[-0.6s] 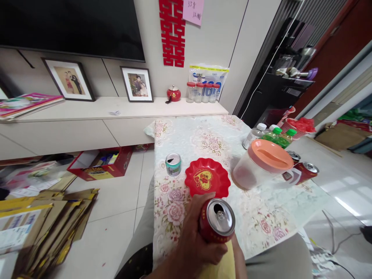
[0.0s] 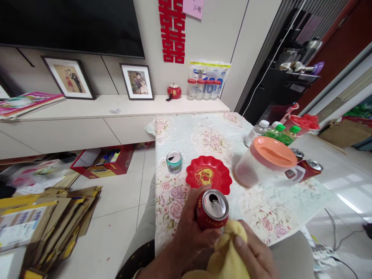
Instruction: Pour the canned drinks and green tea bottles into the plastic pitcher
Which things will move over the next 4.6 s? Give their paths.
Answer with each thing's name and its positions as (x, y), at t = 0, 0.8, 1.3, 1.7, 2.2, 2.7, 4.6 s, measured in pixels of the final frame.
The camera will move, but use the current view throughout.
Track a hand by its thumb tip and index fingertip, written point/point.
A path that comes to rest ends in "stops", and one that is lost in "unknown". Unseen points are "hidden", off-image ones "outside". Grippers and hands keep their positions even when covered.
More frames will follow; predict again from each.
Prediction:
red drink can: (212, 210) (225, 229) (219, 221) (223, 224) (223, 224) (221, 222) (241, 229)
yellow cloth: (227, 256) (254, 245) (260, 260) (257, 266) (228, 265) (219, 270) (195, 225)
left hand: (222, 239)/(209, 190) (239, 264)/(229, 208) (229, 240)/(221, 200) (232, 248)/(224, 203) (236, 263)/(221, 201) (233, 254)/(218, 199) (231, 239)/(225, 206)
right hand: (230, 237)/(221, 231) (241, 220)/(232, 214) (252, 228)/(238, 225) (252, 232)/(236, 223) (234, 210)/(221, 205) (214, 220)/(203, 219) (228, 238)/(238, 211)

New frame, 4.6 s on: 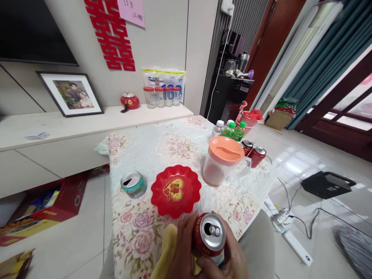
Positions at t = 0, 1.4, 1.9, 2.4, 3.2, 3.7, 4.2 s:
red drink can: (209, 238) (248, 158) (250, 162) (250, 162) (250, 161) (250, 158) (250, 158)
yellow cloth: (167, 252) hidden (173, 259) stops
teal drink can: (134, 184) (134, 184) (134, 184) (129, 183) (174, 182) stops
right hand: (199, 254)/(209, 216) (240, 167)/(245, 167) (242, 170)/(247, 174) unknown

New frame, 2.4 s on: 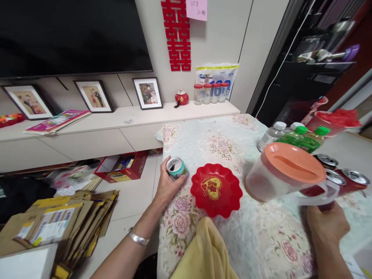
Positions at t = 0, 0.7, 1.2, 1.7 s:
red drink can: (325, 187) (324, 186) (332, 183) (332, 183)
teal drink can: (176, 168) (212, 180) stops
left hand: (187, 174)/(172, 157) (217, 187)/(209, 167) (211, 190)/(214, 168) (214, 189)/(211, 170)

